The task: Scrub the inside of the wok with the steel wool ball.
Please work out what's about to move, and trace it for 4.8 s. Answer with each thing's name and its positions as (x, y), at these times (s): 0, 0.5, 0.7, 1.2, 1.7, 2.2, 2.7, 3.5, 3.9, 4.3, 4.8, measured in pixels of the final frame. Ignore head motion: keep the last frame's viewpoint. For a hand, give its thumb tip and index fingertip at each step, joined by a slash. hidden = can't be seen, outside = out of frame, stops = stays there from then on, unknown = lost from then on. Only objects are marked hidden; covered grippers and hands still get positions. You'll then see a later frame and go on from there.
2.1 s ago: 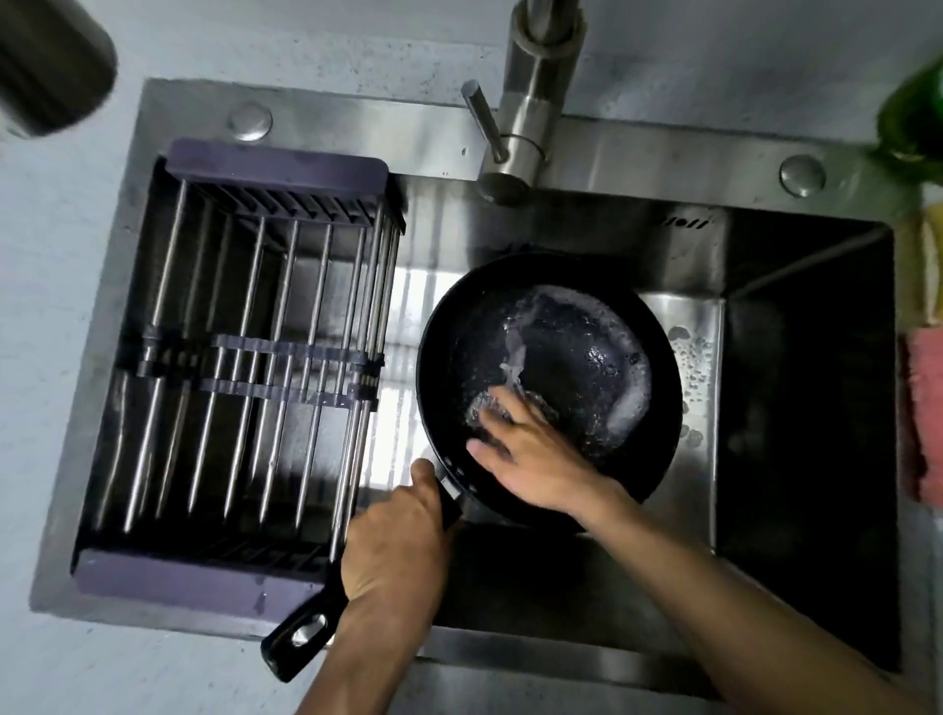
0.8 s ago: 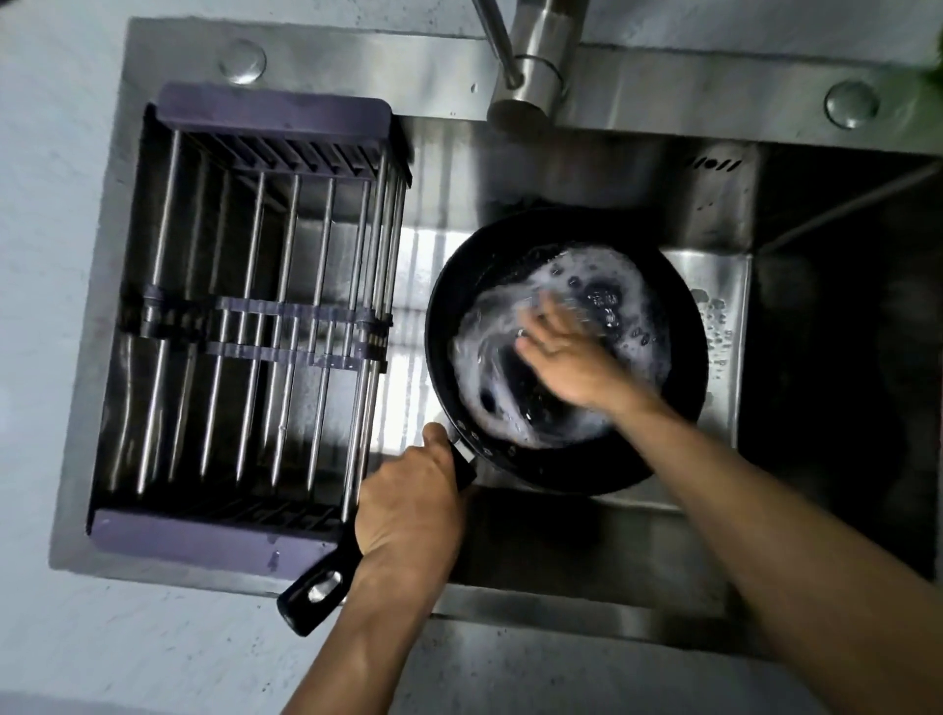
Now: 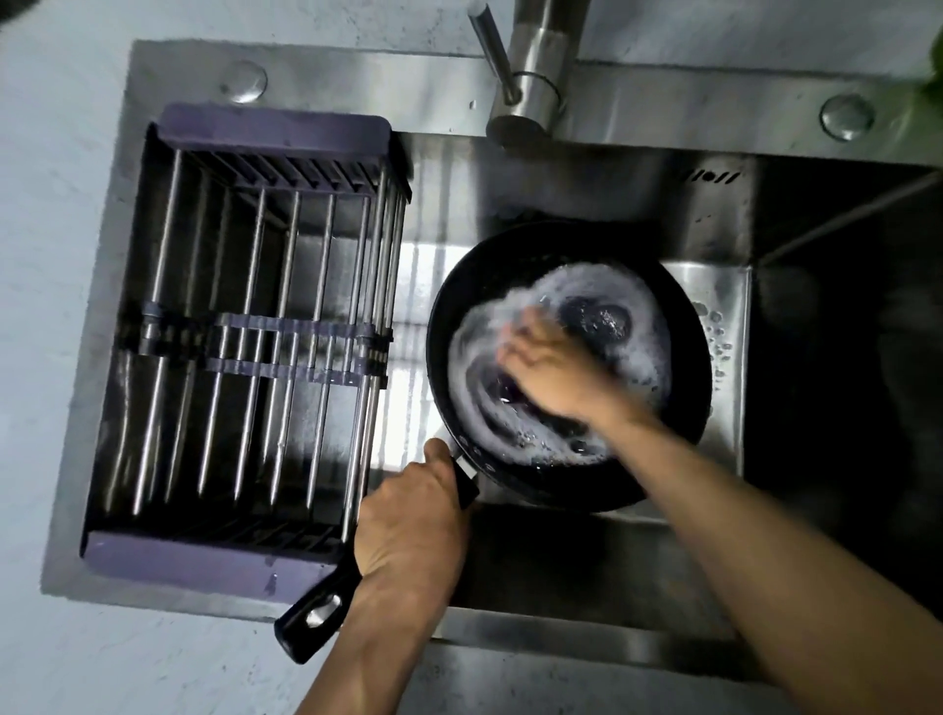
steel wool ball: (528, 333) (567, 410) (581, 345) (462, 347) (552, 374) (589, 273) (553, 414) (527, 407) (494, 318) (592, 313) (479, 344)
right hand: (515, 367)/(515, 346) (513, 430)/(517, 419) (536, 377)/(533, 350) (489, 363)/(479, 334) (505, 380)/(505, 348) (566, 328)/(574, 290) (551, 448)/(538, 422) (503, 413)/(492, 387) (499, 357)/(489, 331) (539, 346)/(548, 312) (514, 357)/(510, 325)

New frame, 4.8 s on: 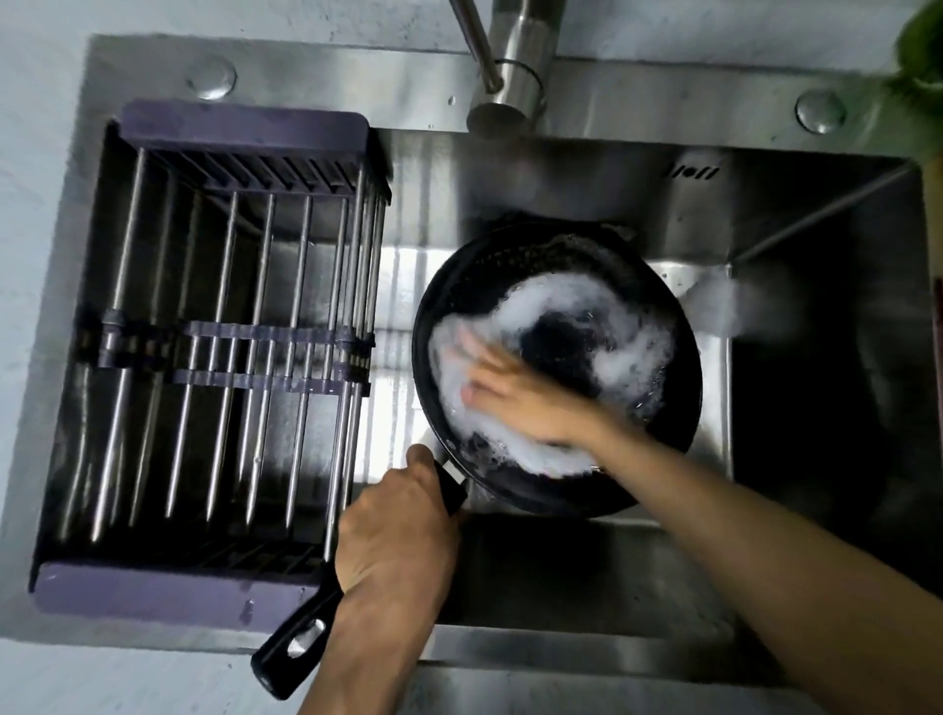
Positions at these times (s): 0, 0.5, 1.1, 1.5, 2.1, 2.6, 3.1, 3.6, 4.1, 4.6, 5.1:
steel wool ball: (464, 349) (550, 430) (527, 414) (510, 335) (464, 330) (502, 290) (630, 299) (601, 456) (586, 362) (460, 365) (485, 270)
left hand: (457, 493)/(426, 462) (442, 493)/(415, 463) (454, 501)/(421, 474) (441, 500)/(420, 473) (430, 509)/(421, 471) (427, 513)/(422, 478) (433, 505)/(423, 474) (425, 509)/(423, 480) (435, 502)/(426, 473) (443, 507)/(431, 475) (446, 505)/(431, 475)
right hand: (500, 362)/(495, 330) (504, 442)/(498, 409) (492, 430)/(475, 412) (492, 367)/(483, 336) (480, 368)/(469, 329) (466, 309)/(482, 266) (601, 351)/(602, 305) (567, 465)/(556, 447) (545, 395)/(548, 358) (479, 374)/(473, 347) (443, 284)/(466, 258)

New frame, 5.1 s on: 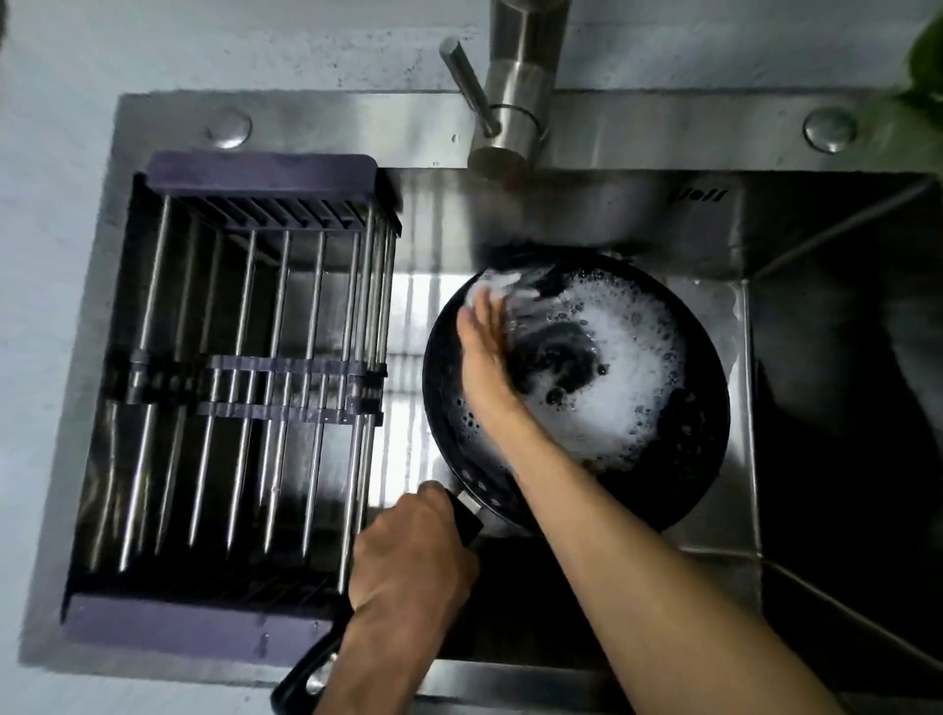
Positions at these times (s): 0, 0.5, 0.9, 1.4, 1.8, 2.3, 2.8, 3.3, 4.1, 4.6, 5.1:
steel wool ball: (495, 296) (513, 315) (572, 408) (495, 366) (506, 381) (589, 315) (470, 332) (639, 484) (587, 361) (516, 394) (524, 280)
right hand: (453, 312)/(477, 284) (504, 317)/(530, 279) (534, 411)/(532, 377) (474, 390)/(472, 389) (471, 416)/(480, 410) (540, 334)/(553, 298) (431, 345)/(462, 306) (558, 505)/(551, 492) (536, 410)/(531, 386) (459, 430)/(470, 406) (489, 285)/(518, 285)

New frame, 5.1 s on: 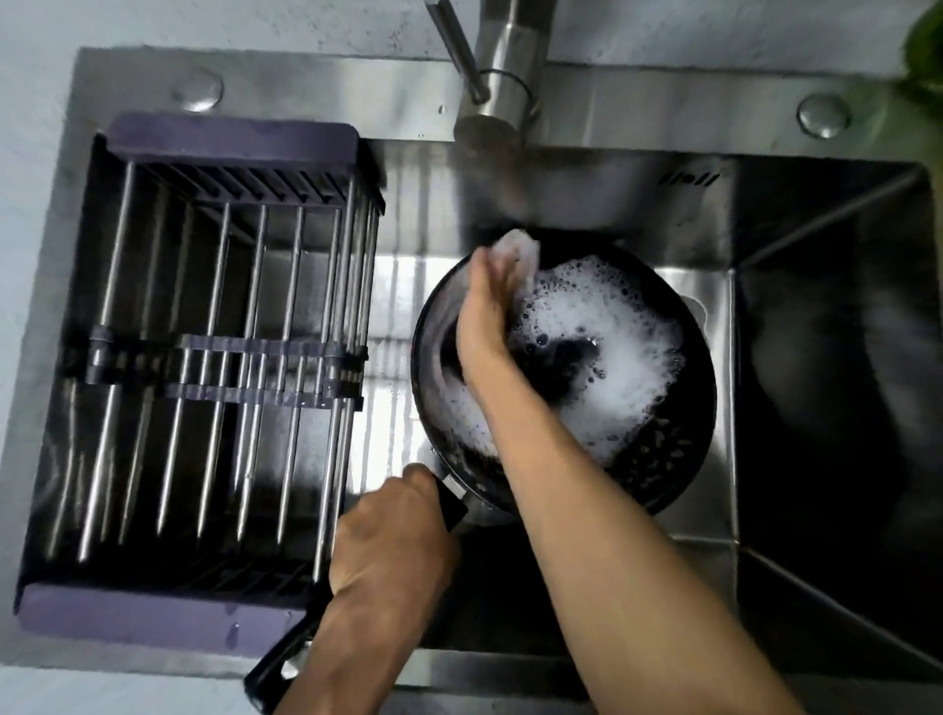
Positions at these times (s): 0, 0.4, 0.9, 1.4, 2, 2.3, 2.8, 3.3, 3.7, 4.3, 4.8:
steel wool ball: (511, 262) (465, 292) (668, 420) (682, 416) (576, 374) (577, 344) (621, 257) (671, 378) (500, 457) (602, 364) (516, 412)
right hand: (475, 267)/(506, 268) (418, 314)/(441, 295) (605, 487)/(593, 481) (618, 496)/(605, 472) (520, 430)/(512, 404) (541, 398)/(546, 349) (610, 351)/(614, 308) (615, 453)/(620, 449) (497, 478)/(463, 470) (550, 394)/(560, 354) (485, 414)/(491, 373)

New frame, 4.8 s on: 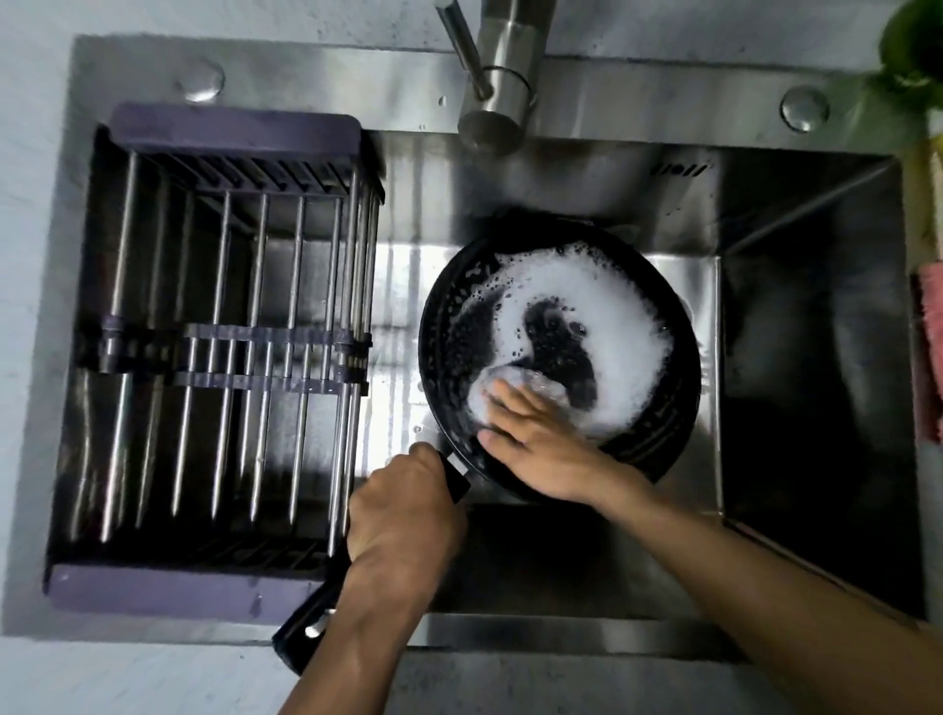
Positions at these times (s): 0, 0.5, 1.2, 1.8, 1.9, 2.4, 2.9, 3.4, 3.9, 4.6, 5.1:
steel wool ball: (513, 395) (452, 388) (590, 481) (584, 453) (667, 386) (572, 374) (595, 319) (527, 270) (517, 279) (481, 353) (559, 310)
right hand: (483, 398)/(488, 358) (457, 401)/(454, 369) (538, 475)/(528, 460) (579, 460)/(580, 455) (592, 444)/(602, 430) (592, 390)/(588, 363) (540, 340)/(558, 345) (481, 272)/(513, 255) (493, 282)/(523, 241) (481, 363)/(473, 332) (527, 335)/(529, 297)

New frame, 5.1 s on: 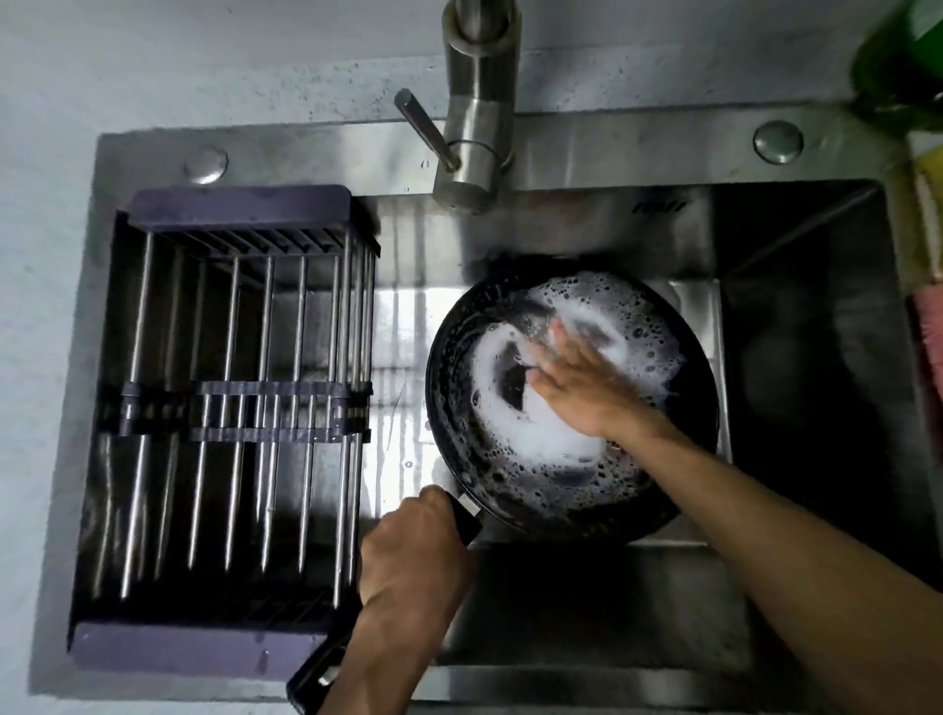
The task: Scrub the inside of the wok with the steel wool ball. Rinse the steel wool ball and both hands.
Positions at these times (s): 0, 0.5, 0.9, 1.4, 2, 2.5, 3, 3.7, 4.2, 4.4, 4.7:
steel wool ball: (558, 343) (640, 314) (668, 471) (631, 483) (649, 465) (663, 450) (704, 407) (664, 408) (673, 386) (678, 374) (675, 359)
steel faucet lever: (427, 130) (427, 130) (427, 130) (427, 130) (427, 130) (427, 130) (421, 161) stops
left hand: (458, 538)/(444, 505) (456, 538)/(445, 509) (449, 540)/(441, 510) (175, 468)/(62, 380) unknown
right hand: (527, 371)/(529, 332) (607, 378)/(611, 346) (605, 513)/(604, 500) (645, 503)/(604, 467) (638, 493)/(625, 508) (662, 452)/(640, 412) (718, 408)/(702, 359) (674, 386)/(648, 391) (677, 371)/(642, 350) unknown

